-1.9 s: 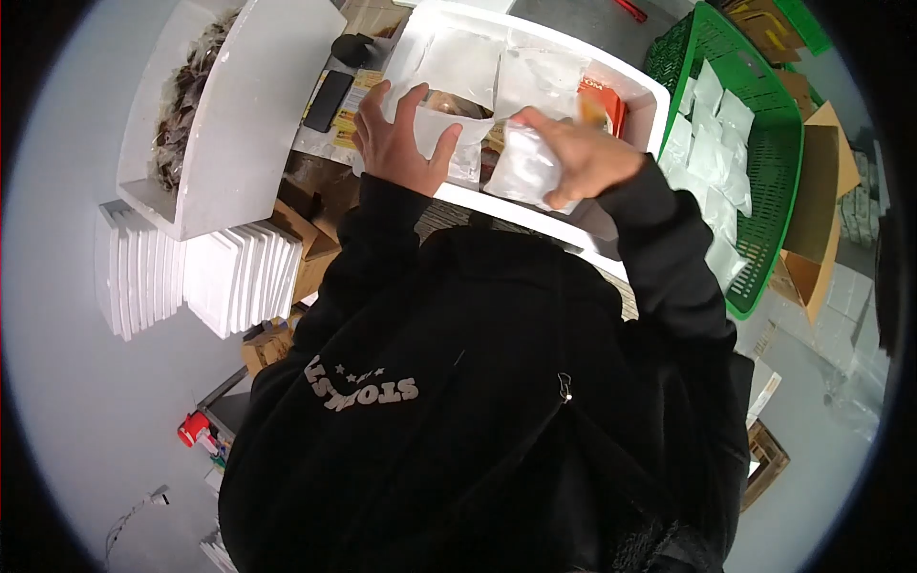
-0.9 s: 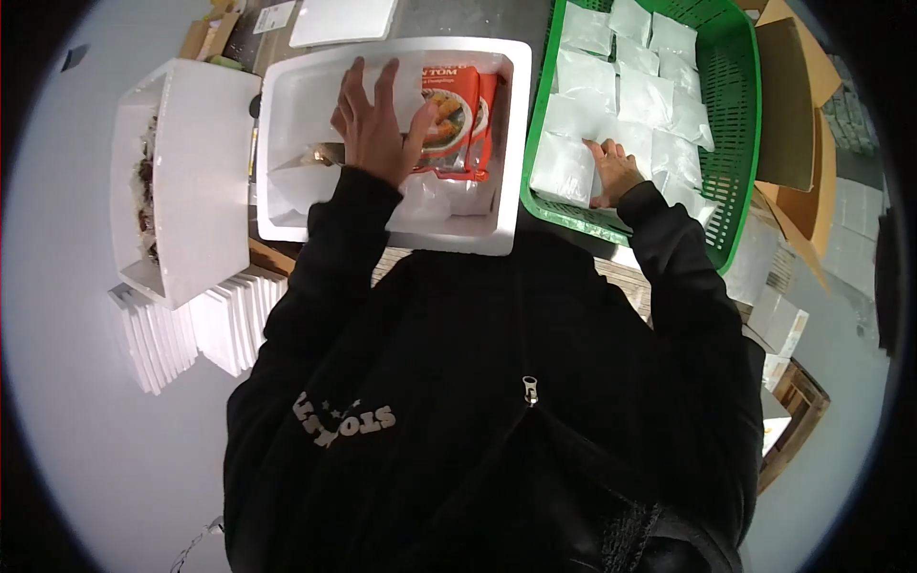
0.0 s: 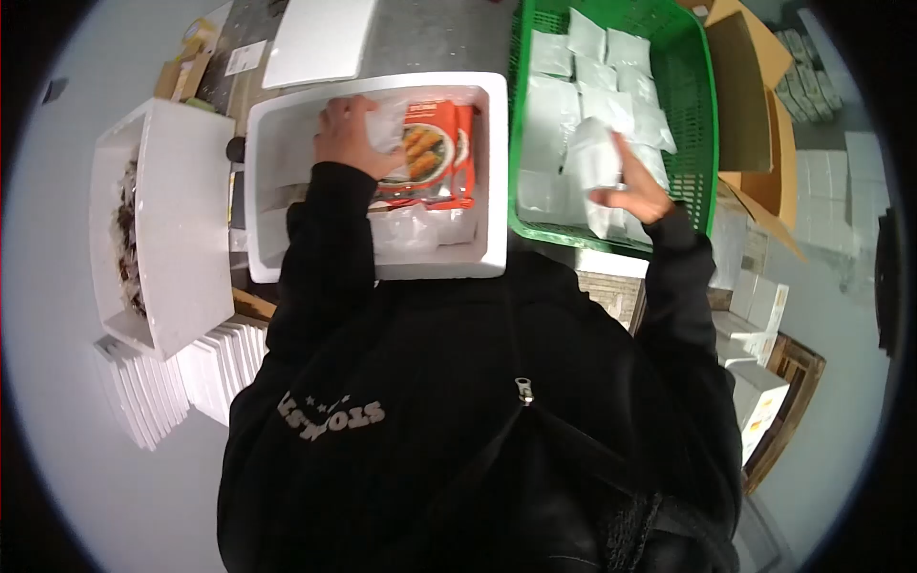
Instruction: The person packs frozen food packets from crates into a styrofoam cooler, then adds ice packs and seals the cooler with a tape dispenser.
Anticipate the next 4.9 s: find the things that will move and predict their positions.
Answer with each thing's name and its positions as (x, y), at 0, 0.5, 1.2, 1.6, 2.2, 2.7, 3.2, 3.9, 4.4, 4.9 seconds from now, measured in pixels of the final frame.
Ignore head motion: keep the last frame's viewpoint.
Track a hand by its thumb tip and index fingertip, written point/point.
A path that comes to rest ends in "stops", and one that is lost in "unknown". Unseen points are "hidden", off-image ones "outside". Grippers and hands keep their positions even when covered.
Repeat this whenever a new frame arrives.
white ice pack: (595, 158) (409, 130) (428, 120) (446, 130) stops
white styrofoam lid: (322, 37) (322, 37) (322, 37) (322, 37) (322, 37) (322, 37) (322, 37) (322, 37) (322, 35) (313, 17)
left hand: (392, 148)/(371, 110) (365, 129)/(353, 111) (376, 146)/(371, 106) (364, 147)/(355, 110) (470, 285)/(464, 290) (462, 348)/(457, 348) (414, 367)/(419, 362) (367, 369)/(371, 370) (380, 381)/(383, 383) (302, 305)/(300, 303)
right hand: (591, 196)/(600, 128) (403, 144)/(454, 96) (409, 134)/(419, 89) (569, 228)/(591, 191) (570, 355)/(565, 350) (567, 332)/(564, 327) (456, 357)/(430, 320) (319, 19)/(341, 12) (366, 43)/(378, 47) outside

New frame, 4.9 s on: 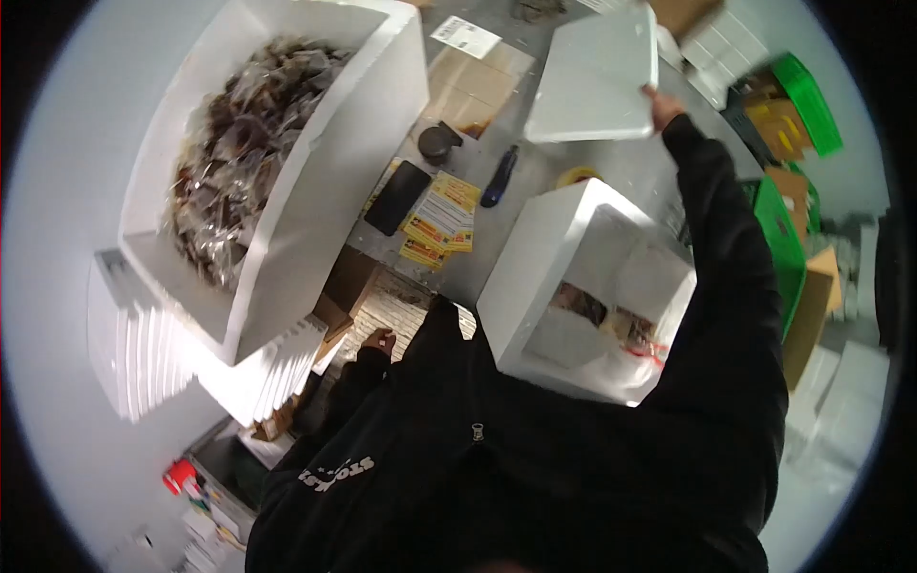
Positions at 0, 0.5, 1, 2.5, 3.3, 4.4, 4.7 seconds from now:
white styrofoam lid: (595, 79) (844, 314) (687, 337) (614, 310) (627, 327) (631, 316) (631, 316)
orange tape dispenser with tape roll: (577, 178) (577, 178) (577, 178) (577, 178) (577, 178) (577, 178) (589, 211)
left hand: (395, 337)/(389, 330) (435, 102)/(462, 88) (717, 160)/(689, 107) (622, 194)/(604, 173) (654, 324)/(684, 283) (601, 199)/(598, 191) (589, 214)/(598, 201)

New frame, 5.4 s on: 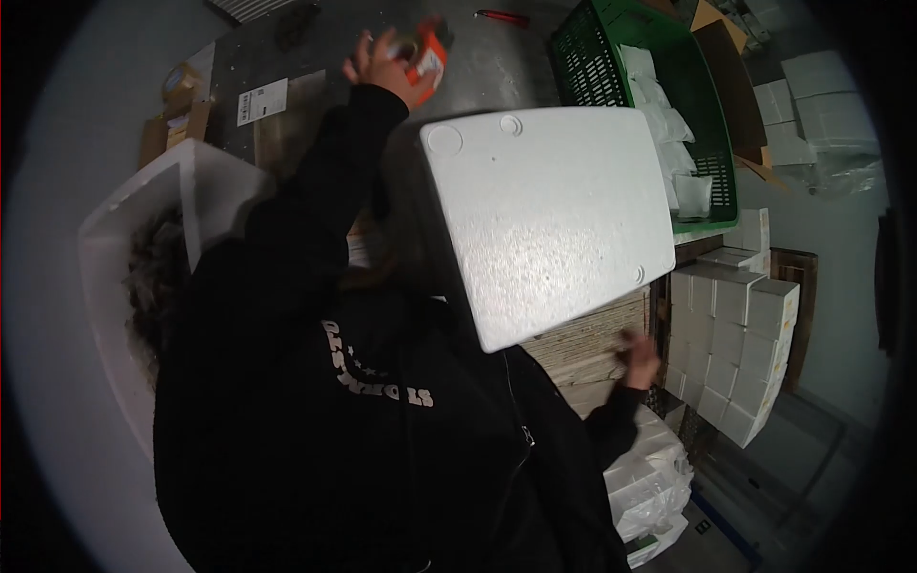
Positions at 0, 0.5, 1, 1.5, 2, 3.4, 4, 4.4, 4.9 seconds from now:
orange tape dispenser with tape roll: (413, 60) (635, 328) (688, 324) (668, 353) (647, 365) (609, 382) (597, 401) (586, 392) (576, 373)
yellow and white flyer: (353, 242) (353, 242) (353, 242) (357, 238) (360, 237) (524, 210) (535, 228) stops
left hand: (434, 82)/(412, 66) (590, 389)/(591, 368) (422, 362)/(430, 359) (373, 263)/(357, 258) (349, 251)/(334, 248) (521, 241)/(540, 223) (615, 371)/(600, 374) (587, 385)/(580, 370) (545, 154)/(541, 151)
right hand: (627, 345)/(619, 335) (634, 337)/(647, 293) (693, 345)/(688, 309) (668, 378)/(666, 328) (646, 392)/(646, 352) (614, 403)/(619, 372) (584, 412)/(636, 393) (572, 399)/(622, 397) (557, 400)/(613, 355)

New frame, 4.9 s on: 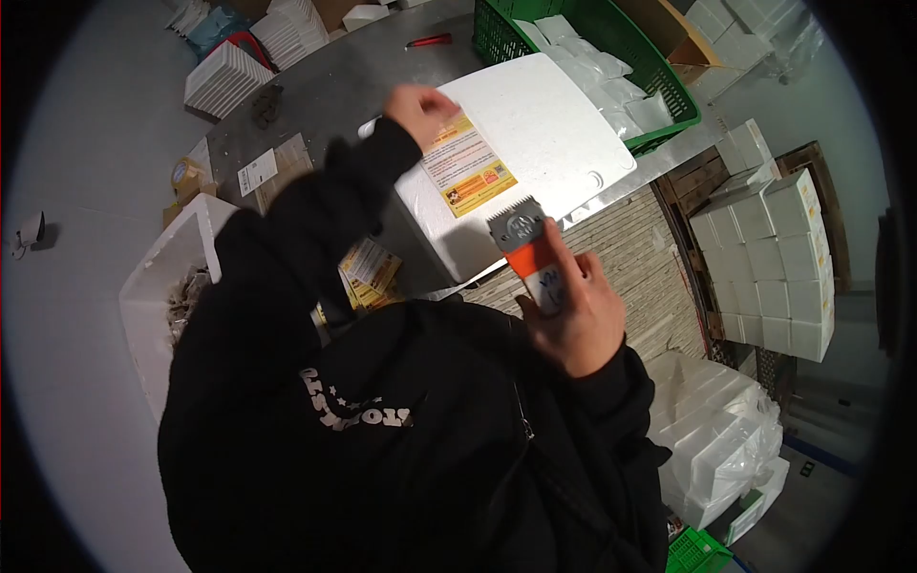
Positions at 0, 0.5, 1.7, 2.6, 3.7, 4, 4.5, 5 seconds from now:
orange tape dispenser with tape roll: (533, 261) (597, 320) (540, 288) (526, 297) (596, 315) (543, 285) (550, 326) (512, 308)
left hand: (452, 110)/(451, 110) (384, 10)/(375, 14) (416, 126)/(405, 129) (542, 243)/(565, 187) (574, 258)/(577, 286) (511, 230)/(501, 231) (339, 55)/(333, 59) (391, 148)/(387, 154)
right hand: (538, 306)/(557, 225) (599, 349)/(612, 296) (535, 308)/(556, 273) (520, 315)/(530, 287) (594, 341)/(607, 304) (548, 322)/(557, 271) (550, 362)/(555, 305) (504, 330)/(519, 291)

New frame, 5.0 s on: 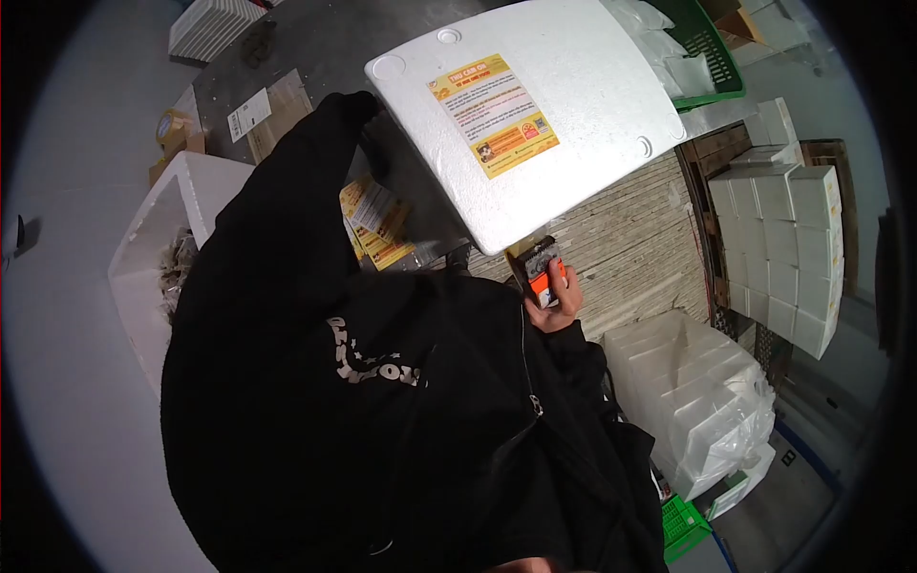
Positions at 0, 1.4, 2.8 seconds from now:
orange tape dispenser with tape roll: (539, 274) hidden (680, 76)
left hand: (402, 83)/(397, 90) (526, 211)/(576, 181) (404, 205)/(387, 188)
right hand: (528, 295)/(549, 258) (514, 280)/(519, 274) (694, 91)/(677, 63)

